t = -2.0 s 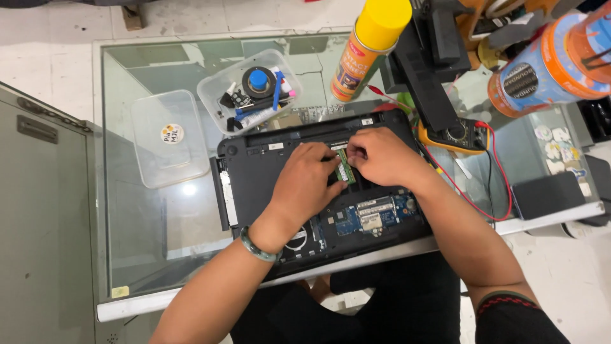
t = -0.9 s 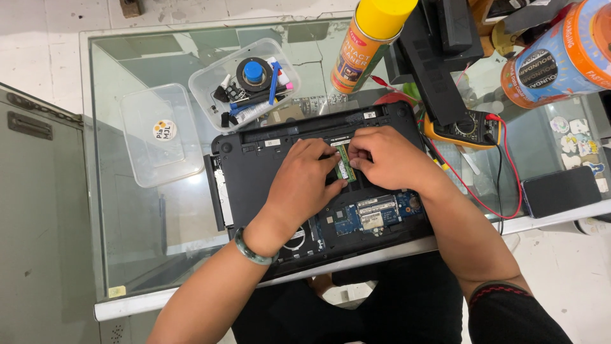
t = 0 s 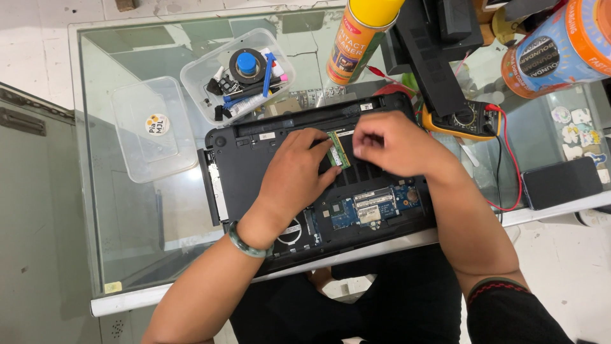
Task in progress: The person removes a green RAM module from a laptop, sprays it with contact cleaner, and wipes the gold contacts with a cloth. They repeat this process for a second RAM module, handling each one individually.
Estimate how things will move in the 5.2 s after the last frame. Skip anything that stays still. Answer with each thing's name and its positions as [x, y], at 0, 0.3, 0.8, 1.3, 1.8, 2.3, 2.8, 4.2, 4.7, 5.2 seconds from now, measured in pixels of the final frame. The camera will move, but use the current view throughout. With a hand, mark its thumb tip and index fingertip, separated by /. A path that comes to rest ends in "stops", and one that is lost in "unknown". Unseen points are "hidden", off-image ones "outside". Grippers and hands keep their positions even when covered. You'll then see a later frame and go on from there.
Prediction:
left hand: [334, 169]/[329, 145] [334, 168]/[329, 143] [334, 169]/[329, 145] [334, 169]/[329, 145] [333, 169]/[329, 145] [329, 167]/[325, 120] [329, 173]/[349, 153] [329, 167]/[324, 140] stops
right hand: [355, 152]/[361, 150] [350, 150]/[353, 152] [350, 153]/[352, 154] [349, 160]/[354, 160] [352, 165]/[356, 164] [356, 117]/[354, 113] [354, 130]/[353, 129] [344, 156]/[349, 157] [347, 165]/[352, 164] [345, 166]/[351, 163]

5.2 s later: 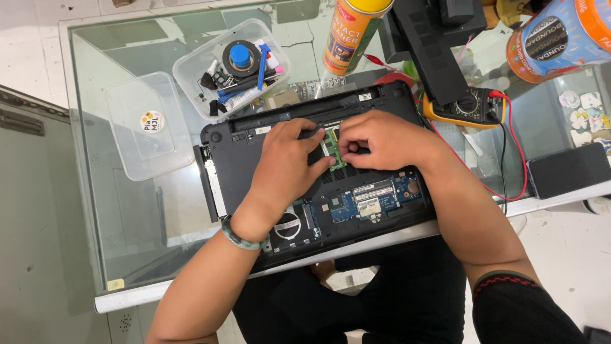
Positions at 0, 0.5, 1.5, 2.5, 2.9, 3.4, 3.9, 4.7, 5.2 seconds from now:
green RAM module: [333, 149] [333, 149] [331, 148] [332, 148] [333, 148] [333, 165] [332, 160] [329, 151] [332, 154]
small black cloth: [208, 81] [208, 81] [208, 81] [208, 81] [208, 81] [208, 81] [208, 81] [277, 77] [336, 139]
right hand: [343, 159]/[348, 155] [335, 129]/[339, 129] [346, 117]/[348, 115] [338, 142]/[343, 139] [341, 118]/[344, 115] [243, 102]/[247, 103] [245, 100]/[233, 101] [255, 83]/[260, 79] [346, 144]/[335, 143]

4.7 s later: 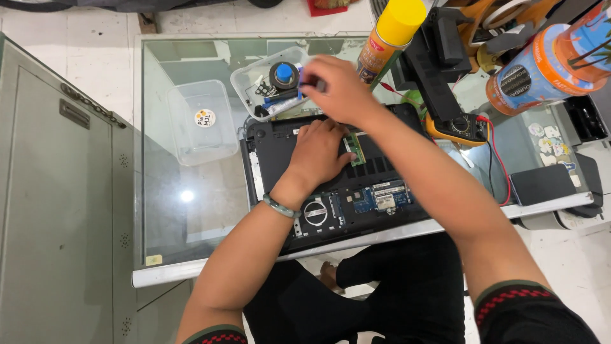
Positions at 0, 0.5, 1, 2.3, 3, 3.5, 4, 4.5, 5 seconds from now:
orange contact cleaner spray can: [380, 54] [380, 54] [380, 54] [380, 54] [380, 54] [378, 55] [458, 77] [366, 221] [433, 169]
yellow spray can cap: [402, 18] [402, 18] [402, 18] [402, 18] [402, 18] [402, 16] [551, 27] [352, 156] [325, 104]
small black cloth: [320, 85] [361, 140] hidden [371, 158] hidden hidden hidden hidden [392, 135]
left hand: [354, 156]/[346, 134] [351, 155]/[348, 136] [351, 158]/[350, 138] [350, 157]/[350, 137] [350, 149]/[348, 118] [356, 148]/[347, 122] [329, 100]/[327, 80] [345, 156]/[370, 134] [337, 104]/[309, 74]
right hand: [302, 89]/[307, 85] [369, 144]/[359, 144] [375, 144]/[359, 145] [377, 168]/[366, 162] [382, 153]/[385, 144] [365, 47]/[394, 19] [504, 65]/[460, 42] [369, 188]/[328, 190] [406, 182]/[426, 122]

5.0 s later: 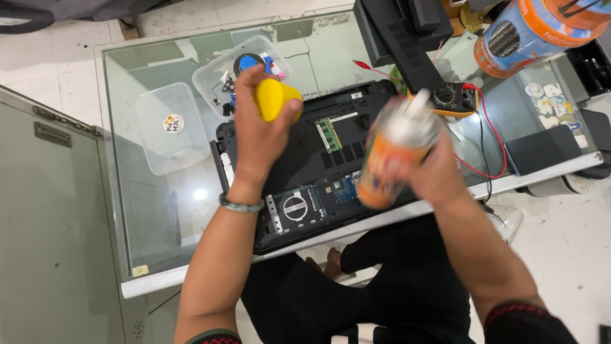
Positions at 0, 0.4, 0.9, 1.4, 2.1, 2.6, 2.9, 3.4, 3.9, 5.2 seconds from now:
orange contact cleaner spray can: [396, 156] [400, 44] [425, 77] [409, 106] [371, 139] [369, 142] [367, 143] [366, 145] [365, 148] [345, 26]
yellow spray can cap: [277, 98] [176, 85] [186, 104] [179, 117] stops
small black cloth: [364, 121] [364, 121] [364, 121] [349, 111] [327, 95] [323, 94] [325, 94] [326, 95] [327, 94] [311, 89]
left hand: [294, 96]/[259, 68] [197, 76]/[158, 60] [187, 92]/[168, 69] [349, 125]/[358, 122] [321, 101]/[322, 101] [318, 97]/[316, 100] [322, 102]/[316, 98] [326, 104]/[319, 96] [324, 102]/[318, 96] [307, 93]/[306, 86]
right hand: [370, 173]/[388, 104] [392, 40]/outside [438, 63]/[477, 3] [422, 94]/[418, 23] [345, 138]/[340, 86] [345, 141]/[341, 85] [342, 140]/[339, 84] [340, 141]/[336, 89] [340, 140]/[337, 88] [326, 15]/outside

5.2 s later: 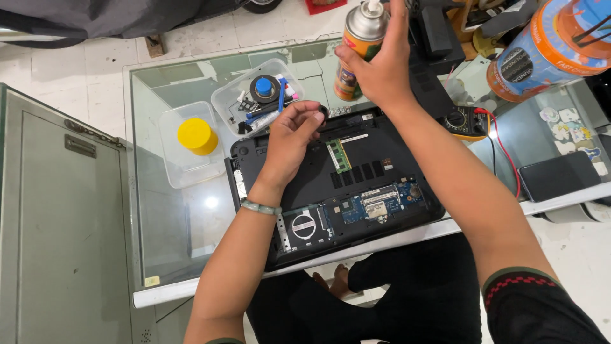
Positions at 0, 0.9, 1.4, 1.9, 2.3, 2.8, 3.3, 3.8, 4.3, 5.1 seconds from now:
green RAM module: [339, 156] [339, 156] [339, 156] [339, 156] [339, 156] [341, 152] [339, 153] [335, 128] [338, 127] [343, 133]
small black cloth: [323, 113] [331, 120] [338, 126] [338, 123] [339, 123] [354, 111] [353, 116] [348, 118] [349, 116] [352, 116]
left hand: [319, 116]/[319, 108] [320, 114]/[316, 100] [333, 128]/[330, 111] [333, 131]/[331, 119] [336, 130]/[332, 121] [334, 152]/[327, 134] [343, 175]/[324, 139] [333, 138]/[327, 116] [336, 132]/[333, 121] [340, 137]/[338, 126]
right hand: [340, 43]/outside [341, 121]/[338, 123] [345, 125]/[344, 122] [342, 130]/[342, 123] [342, 128]/[342, 126] [356, 113]/[360, 108] [353, 116]/[354, 107] stops

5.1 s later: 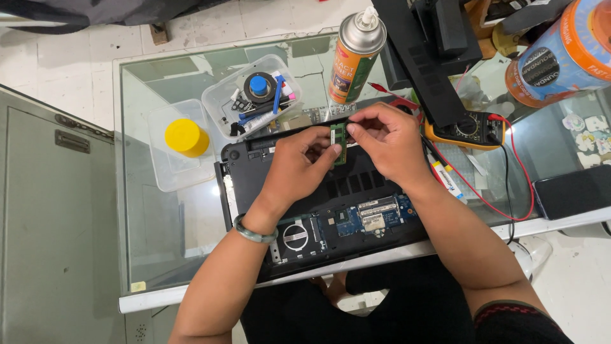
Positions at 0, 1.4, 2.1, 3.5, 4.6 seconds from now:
green RAM module: [339, 143] [336, 141] [338, 144] [329, 134] [328, 136]
small black cloth: [349, 125] [346, 131] [348, 129] [338, 137] [336, 136]
left hand: [336, 147]/[334, 135] [332, 146]/[332, 133] [334, 149]/[335, 136] [328, 139]/[325, 125] [326, 139]/[324, 127]
right hand: [351, 125]/[352, 119] [346, 134]/[348, 126] [350, 130]/[350, 123] [339, 138]/[340, 132] [342, 137]/[343, 126]

